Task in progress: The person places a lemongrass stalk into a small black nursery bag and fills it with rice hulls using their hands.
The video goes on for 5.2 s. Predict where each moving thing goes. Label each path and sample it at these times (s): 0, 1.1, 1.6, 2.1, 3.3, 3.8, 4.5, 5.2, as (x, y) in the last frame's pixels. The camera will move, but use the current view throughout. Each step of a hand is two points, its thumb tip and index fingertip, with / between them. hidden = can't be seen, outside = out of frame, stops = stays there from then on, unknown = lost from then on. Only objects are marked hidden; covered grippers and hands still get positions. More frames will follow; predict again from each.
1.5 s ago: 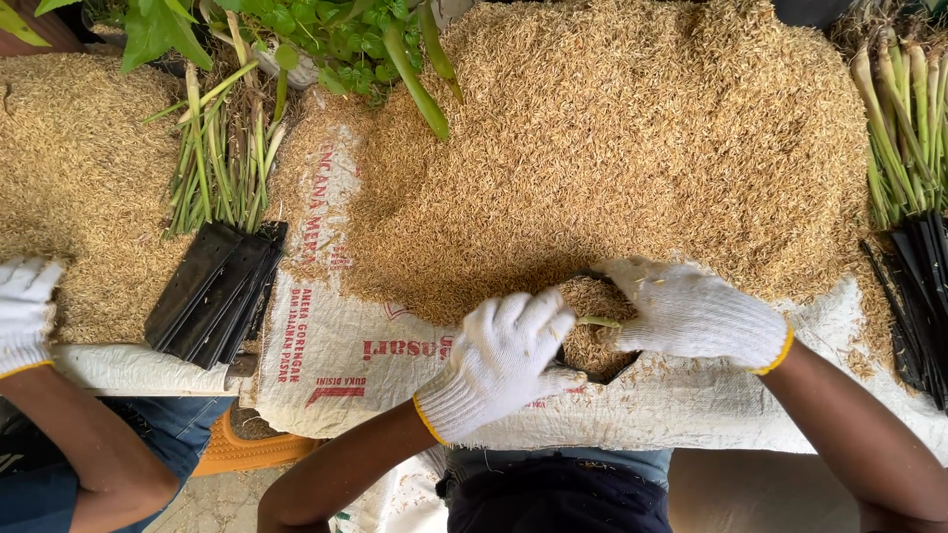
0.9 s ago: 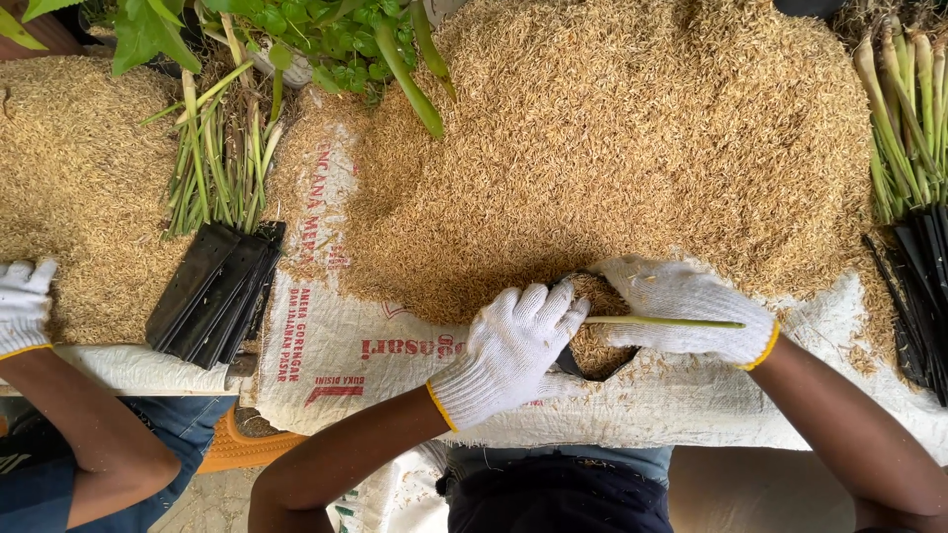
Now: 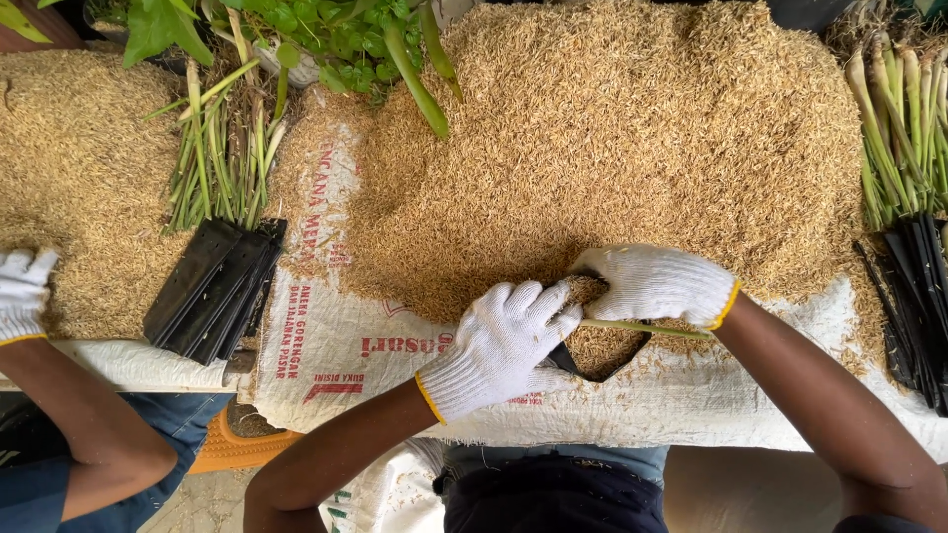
lemongrass stalk: (643, 327) (629, 358) (630, 343) (629, 344) (594, 338) (606, 334) stops
left hand: (566, 384)/(576, 309) (566, 343)/(547, 345) (564, 339)/(543, 343) (551, 379)/(566, 336) (568, 386)/(573, 338) (568, 383)/(571, 337) (555, 383)/(568, 339) (560, 338)/(559, 362)
right hand: (579, 323)/(560, 268) (582, 320)/(557, 268) (570, 309)/(551, 274) (586, 307)/(547, 257) (576, 332)/(559, 268) (577, 331)/(570, 275) (604, 341)/(584, 275) (689, 223)/(678, 208)

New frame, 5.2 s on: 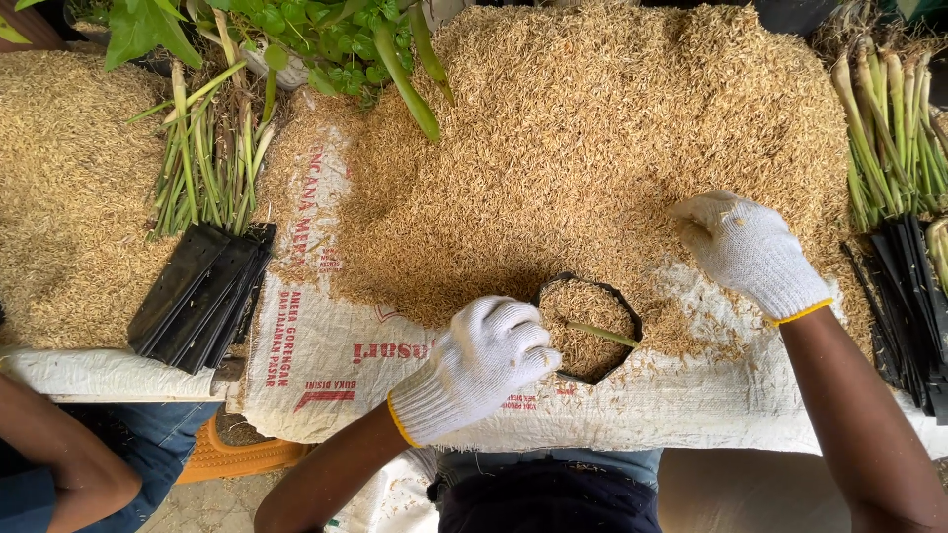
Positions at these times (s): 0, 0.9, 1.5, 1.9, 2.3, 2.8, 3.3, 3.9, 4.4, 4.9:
left hand: (554, 339)/(553, 363) (510, 336)/(512, 305) (516, 345)/(519, 296) (516, 351)/(545, 318) (534, 333)/(539, 323) (528, 326)/(534, 328) (526, 325)/(532, 324) (524, 330)/(531, 326) (521, 326)/(536, 323) (549, 378)/(551, 303)
right hand: (681, 223)/(670, 209) (664, 115)/(675, 81) (639, 250)/(650, 218) (650, 280)/(668, 216) (641, 290)/(659, 215) (657, 287)/(672, 207) (635, 350)/(583, 271) (625, 328)/(578, 280) (632, 314)/(603, 309) (643, 298)/(591, 303)

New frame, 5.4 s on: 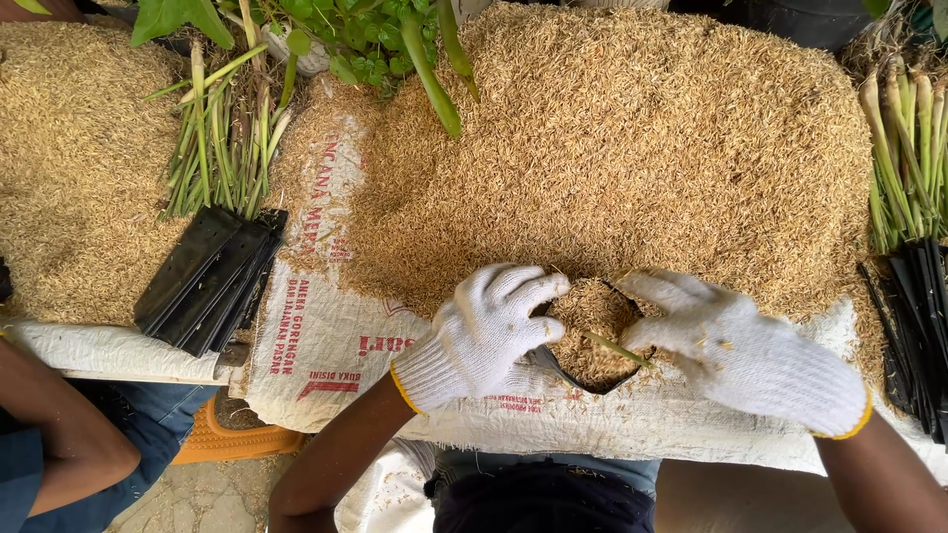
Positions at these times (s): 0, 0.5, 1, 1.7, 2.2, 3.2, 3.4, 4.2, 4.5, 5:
left hand: (541, 337)/(556, 333) (574, 386)/(587, 310) (551, 325)/(563, 327) (577, 356)/(595, 347) (573, 385)/(583, 289) (547, 330)/(564, 329) (562, 399)/(565, 331) (567, 427)/(575, 341) (570, 377)/(578, 321) (574, 386)/(580, 297)
right hand: (687, 355)/(630, 354) (681, 366)/(586, 351) (696, 366)/(622, 345) (675, 384)/(606, 359) (674, 368)/(616, 322) (674, 374)/(628, 333) (681, 376)/(610, 338) (690, 360)/(611, 326) (692, 349)/(599, 316) (664, 344)/(617, 315)

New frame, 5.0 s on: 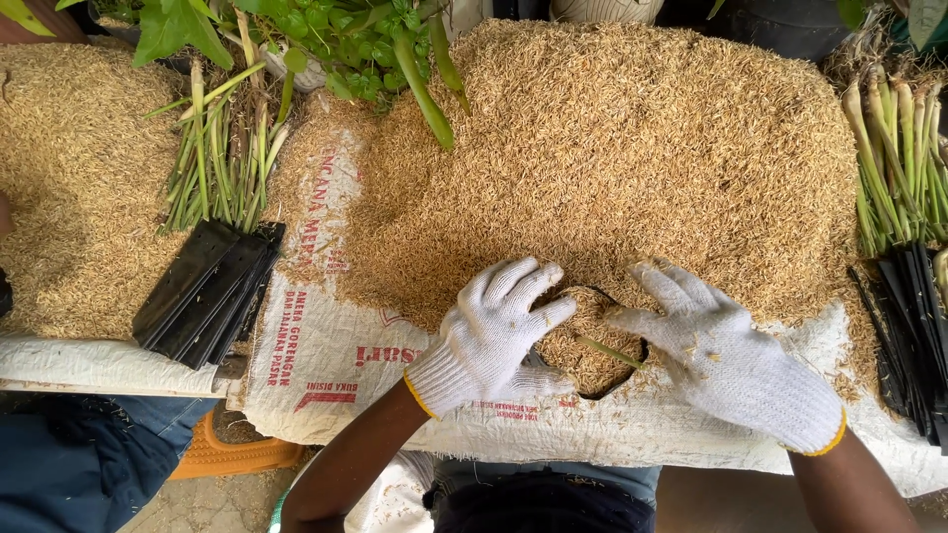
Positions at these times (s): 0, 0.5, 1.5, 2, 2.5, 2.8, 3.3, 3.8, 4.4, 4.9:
left hand: (569, 387)/(574, 300) (570, 387)/(568, 299) (562, 351)/(573, 354) (526, 421)/(543, 326) (542, 362)/(549, 315) (546, 399)/(551, 313) (522, 423)/(548, 313) (540, 410)/(549, 309) (517, 388)/(521, 299) (526, 383)/(526, 292)
right hand: (658, 345)/(610, 317) (633, 343)/(603, 308) (659, 381)/(583, 344) (670, 325)/(708, 263) (629, 331)/(651, 251) (624, 296)/(665, 225) (632, 271)/(662, 219) (656, 290)/(676, 218) (621, 342)/(585, 255) (672, 333)/(583, 276)

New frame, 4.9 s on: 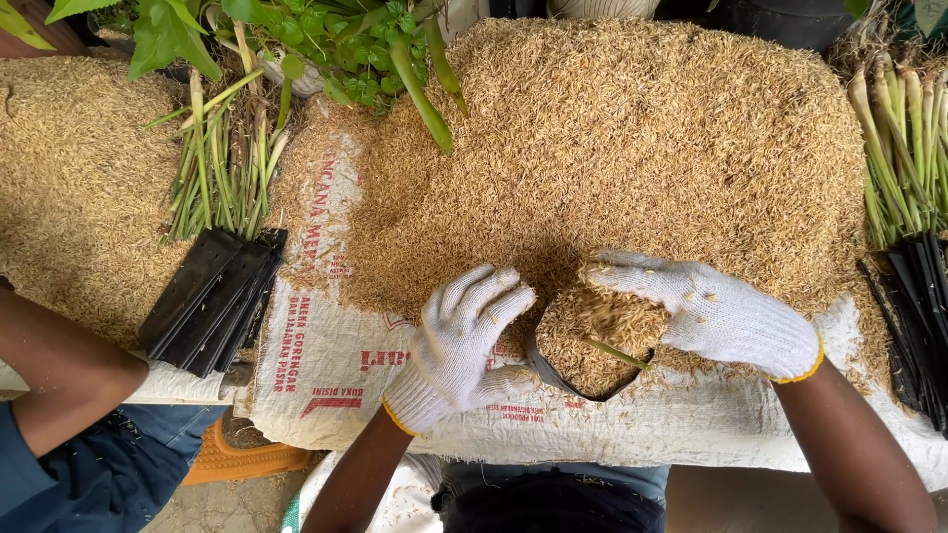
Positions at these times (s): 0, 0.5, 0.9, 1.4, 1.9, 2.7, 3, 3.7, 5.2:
left hand: (532, 385)/(530, 294) (536, 384)/(533, 292) (549, 390)/(549, 296) (585, 386)/(597, 285) (543, 324)/(557, 324) (540, 351)/(565, 336) (557, 423)/(561, 350) (546, 413)/(556, 324) (564, 419)/(563, 343)
right hand: (679, 332)/(587, 276) (656, 346)/(609, 268) (637, 311)/(608, 263) (644, 313)/(627, 270) (648, 343)/(641, 330) (684, 404)/(607, 363) (687, 384)/(629, 342) (660, 366)/(626, 328) (678, 392)/(624, 351)

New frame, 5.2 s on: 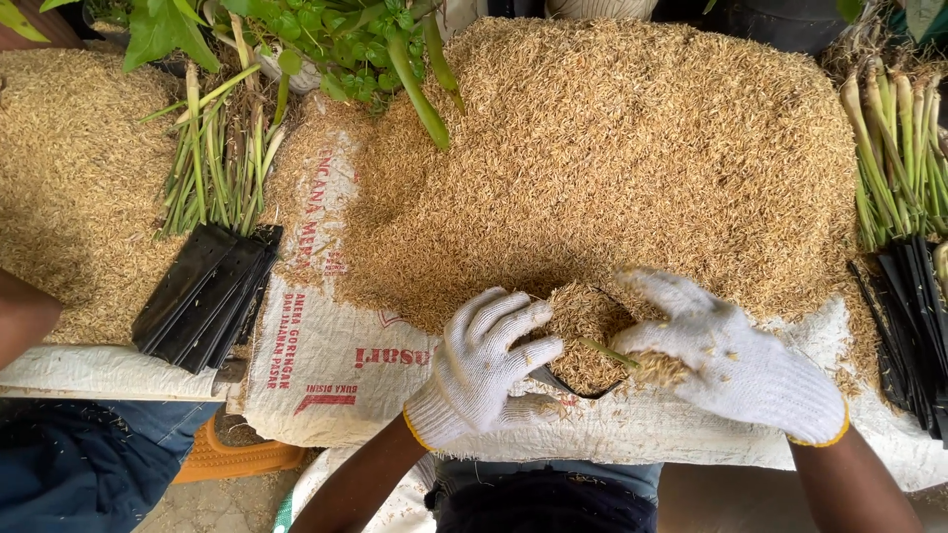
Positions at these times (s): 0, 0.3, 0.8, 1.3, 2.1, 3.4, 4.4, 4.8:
left hand: (561, 420)/(560, 343) (565, 421)/(563, 339) (563, 425)/(570, 353) (568, 385)/(568, 309) (579, 389)/(577, 298) (569, 406)/(567, 318) (549, 432)/(566, 356) (502, 411)/(512, 324)
right hand: (675, 394)/(621, 353) (634, 389)/(596, 363) (665, 406)/(608, 352) (649, 386)/(615, 342) (654, 411)/(617, 319) (658, 421)/(620, 320) (694, 367)/(675, 316) (644, 386)/(663, 307)

